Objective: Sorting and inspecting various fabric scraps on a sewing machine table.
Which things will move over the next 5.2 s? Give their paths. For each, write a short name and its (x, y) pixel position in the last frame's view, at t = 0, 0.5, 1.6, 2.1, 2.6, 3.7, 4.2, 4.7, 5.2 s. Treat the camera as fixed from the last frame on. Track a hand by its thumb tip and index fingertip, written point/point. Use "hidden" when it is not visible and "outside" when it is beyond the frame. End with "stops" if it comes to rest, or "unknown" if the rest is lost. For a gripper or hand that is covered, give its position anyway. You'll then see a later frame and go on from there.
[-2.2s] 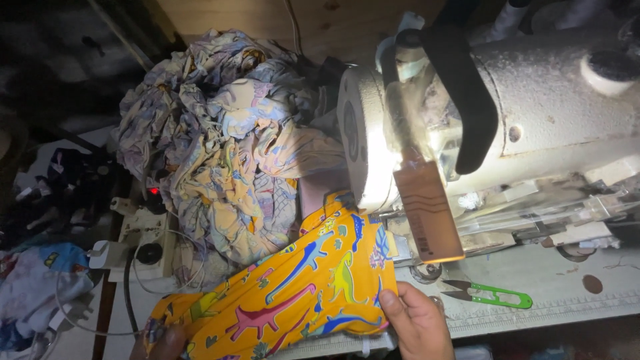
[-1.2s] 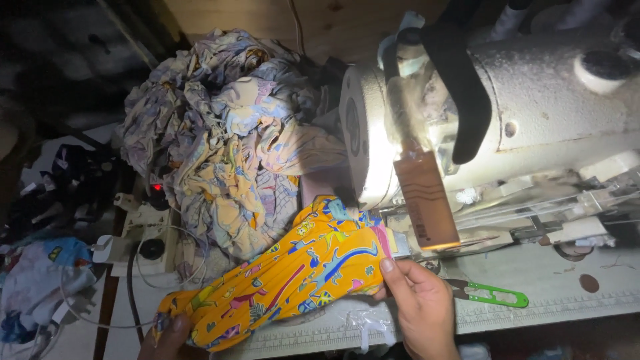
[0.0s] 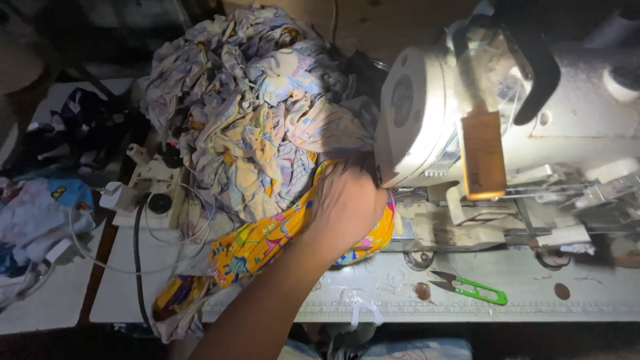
orange dinosaur-print fabric: (290, 228) (326, 235) (265, 247) (273, 254) (277, 265) (272, 259) stops
green thread snips: (471, 288) (471, 288) (370, 238) (381, 293) (386, 298) (376, 306) (377, 308) (377, 312) (378, 314)
left hand: (386, 187)/(360, 195) (341, 169)/(339, 169) (338, 242)/(337, 228) (352, 280)/(347, 286) (359, 305)/(350, 313) (343, 275)/(341, 253) (344, 280)/(341, 257) stops

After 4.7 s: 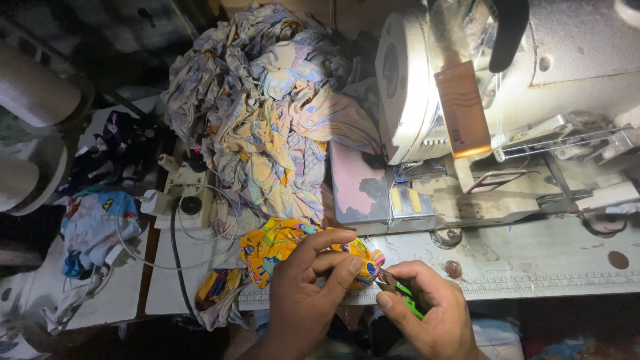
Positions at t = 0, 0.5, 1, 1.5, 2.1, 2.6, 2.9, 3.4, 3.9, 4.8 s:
orange dinosaur-print fabric: (290, 243) (289, 244) (286, 244) (289, 251) (297, 250) (294, 252) (308, 257) (319, 260) outside outside
green thread snips: (400, 291) (400, 292) (420, 281) (403, 299) (396, 303) (456, 282) (489, 271) (542, 252) stops
left hand: (357, 261)/(353, 238) (358, 261)/(355, 237) (353, 264)/(357, 247) (353, 283)/(348, 289) (359, 313)/(356, 302) (350, 307)/(355, 303) (376, 333)/(378, 320) (257, 259)/(251, 256) outside outside
right hand: (382, 297)/(384, 280) (381, 297)/(385, 279) (391, 274)/(389, 268) (391, 309)/(386, 288) (380, 307)/(376, 295) (404, 278)/(393, 284) (478, 260)/(480, 253) (451, 290)/(449, 257) outside outside

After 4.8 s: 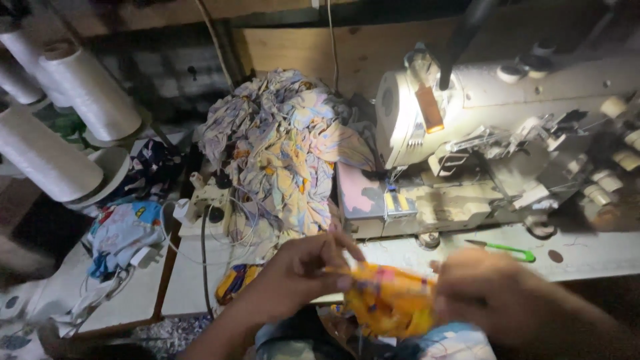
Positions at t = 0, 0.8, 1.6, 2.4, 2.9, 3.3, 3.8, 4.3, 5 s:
orange dinosaur-print fabric: (390, 298) (372, 241) (366, 228) (368, 230) (358, 218) (361, 206) (355, 247) (350, 231) (354, 221)
left hand: (351, 276)/(333, 279) (379, 189)/(365, 187) (383, 177)/(386, 146) (381, 183)/(388, 143) (375, 148)/(377, 142) (316, 234)/(331, 194) (284, 279)/(311, 235) (290, 250)/(302, 207) (309, 239)/(303, 227)
right hand: (433, 309)/(447, 312) (413, 264)/(409, 261) (394, 262)/(391, 256) (396, 271)/(392, 263) (393, 243)/(387, 239) (402, 229)/(391, 227) (403, 287)/(398, 279) (399, 265)/(394, 258) (394, 239)/(390, 241)

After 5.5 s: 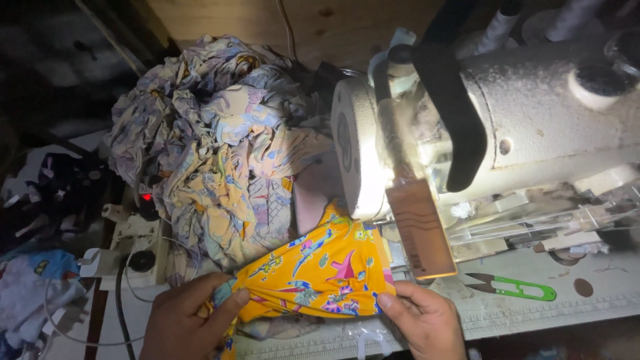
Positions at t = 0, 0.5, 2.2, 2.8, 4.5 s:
orange dinosaur-print fabric: (312, 272) (318, 297) (321, 287) (305, 280) (293, 240)
left hand: (242, 291)/(236, 283) (229, 325)/(225, 312) (267, 324)/(268, 311) (230, 301)/(226, 315) (295, 192)/(290, 185)
right hand: (381, 301)/(377, 283) (390, 326)/(387, 315) (379, 298)/(377, 285) (383, 297)/(383, 282) (631, 306)/(618, 292)

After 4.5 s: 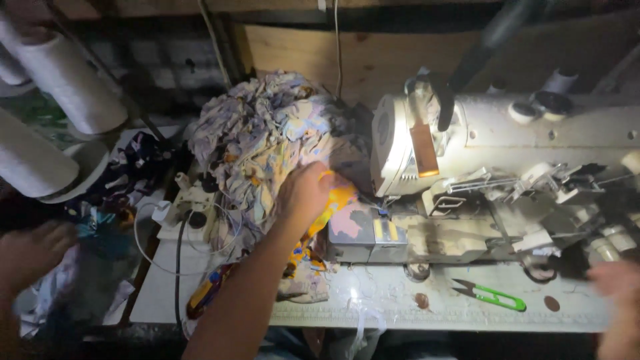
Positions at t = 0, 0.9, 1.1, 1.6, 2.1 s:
orange dinosaur-print fabric: (320, 218) (303, 215) (299, 217) (300, 238) (296, 250)
green thread snips: (490, 294) (371, 221) (372, 216) (395, 243) (372, 276)
left hand: (330, 180)/(325, 177) (333, 221)/(324, 233) (331, 225)/(329, 232) (324, 263)/(318, 273) (332, 283)/(323, 293)
right hand: (573, 292)/(565, 284) (362, 226)/(369, 216) (366, 225)/(371, 218) (373, 237)/(372, 246) (358, 279)/(361, 269)

